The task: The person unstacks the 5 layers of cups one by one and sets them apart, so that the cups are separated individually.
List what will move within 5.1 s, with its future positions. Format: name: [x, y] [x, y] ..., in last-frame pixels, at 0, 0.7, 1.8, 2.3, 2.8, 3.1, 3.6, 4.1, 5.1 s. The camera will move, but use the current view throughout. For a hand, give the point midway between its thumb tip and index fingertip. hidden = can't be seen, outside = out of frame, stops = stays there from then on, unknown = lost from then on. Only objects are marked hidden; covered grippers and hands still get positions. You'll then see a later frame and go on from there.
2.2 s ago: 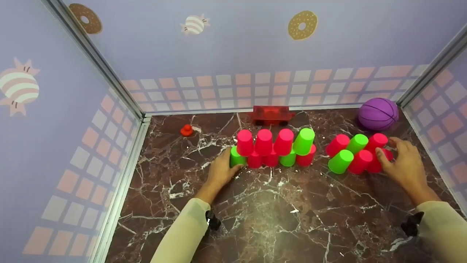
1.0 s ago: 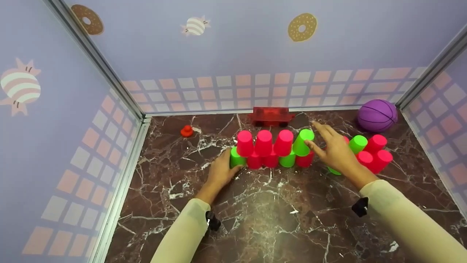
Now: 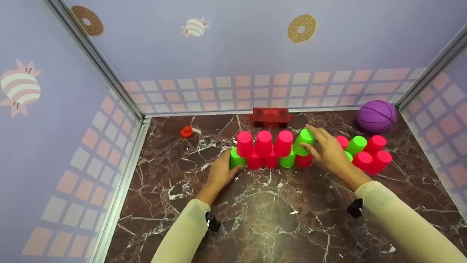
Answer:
green plastic cup: [303, 142] [326, 147] [345, 175] [344, 181] stops
right hand: [301, 133] [324, 138] [342, 166] [342, 172] [343, 171] [346, 167] [335, 152] [308, 141] [279, 134]

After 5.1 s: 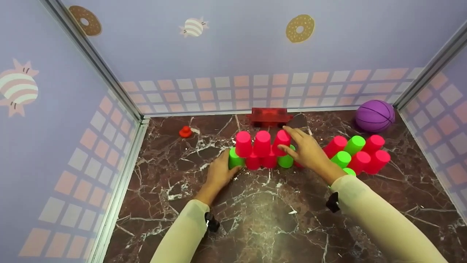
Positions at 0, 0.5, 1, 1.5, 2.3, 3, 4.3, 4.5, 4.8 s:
pink plastic cup: [282, 142] [294, 142] [324, 148] [355, 158] [370, 172] [364, 179] stops
right hand: [278, 134] [291, 135] [323, 140] [354, 148] [367, 163] [361, 172] [325, 147] [308, 140] [284, 138]

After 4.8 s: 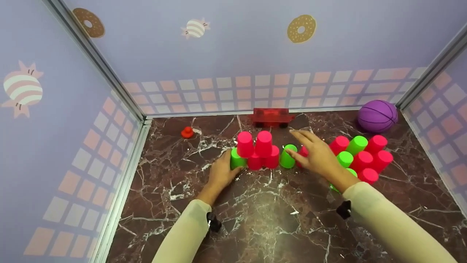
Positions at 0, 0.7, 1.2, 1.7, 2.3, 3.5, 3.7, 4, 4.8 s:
pink plastic cup: [263, 144] [263, 144] [265, 143] [284, 142] [312, 142] [378, 158] [388, 162] [396, 166] [387, 177]
right hand: [286, 139] [260, 136] [262, 135] [281, 134] [311, 136] [376, 148] [385, 152] [394, 156] [385, 172]

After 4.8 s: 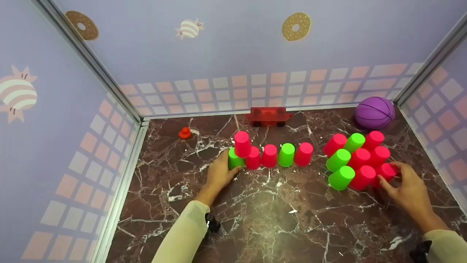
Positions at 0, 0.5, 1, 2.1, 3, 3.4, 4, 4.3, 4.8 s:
pink plastic cup: [242, 144] [242, 144] [242, 144] [242, 144] [242, 144] [242, 144] [243, 144] [245, 144] [282, 148]
right hand: [383, 168] [382, 169] [382, 169] [367, 142] [260, 132] [245, 134] [238, 137] [241, 137] [279, 142]

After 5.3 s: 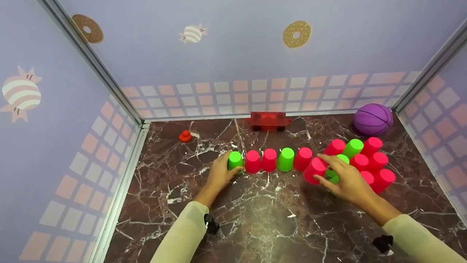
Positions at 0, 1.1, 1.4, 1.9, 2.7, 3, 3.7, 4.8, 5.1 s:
pink plastic cup: [314, 170] [346, 209] stops
pink plastic cup: [303, 159] [303, 159] [303, 159] [303, 159] [303, 159] [302, 159] [313, 153] [314, 147] [314, 147]
right hand: [314, 163] [347, 202] [346, 203] [344, 193] [309, 152] [299, 150] [310, 144] [296, 141] [283, 150]

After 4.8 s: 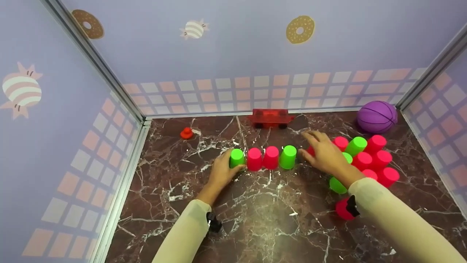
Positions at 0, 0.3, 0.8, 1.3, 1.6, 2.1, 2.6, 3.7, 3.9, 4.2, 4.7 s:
green plastic cup: [287, 157] [287, 158] [288, 158] [310, 163] [316, 163] stops
right hand: [298, 139] [285, 148] [285, 150] [307, 154] [315, 154] [316, 153] [316, 150] [272, 148] [267, 149] [266, 150] [272, 153]

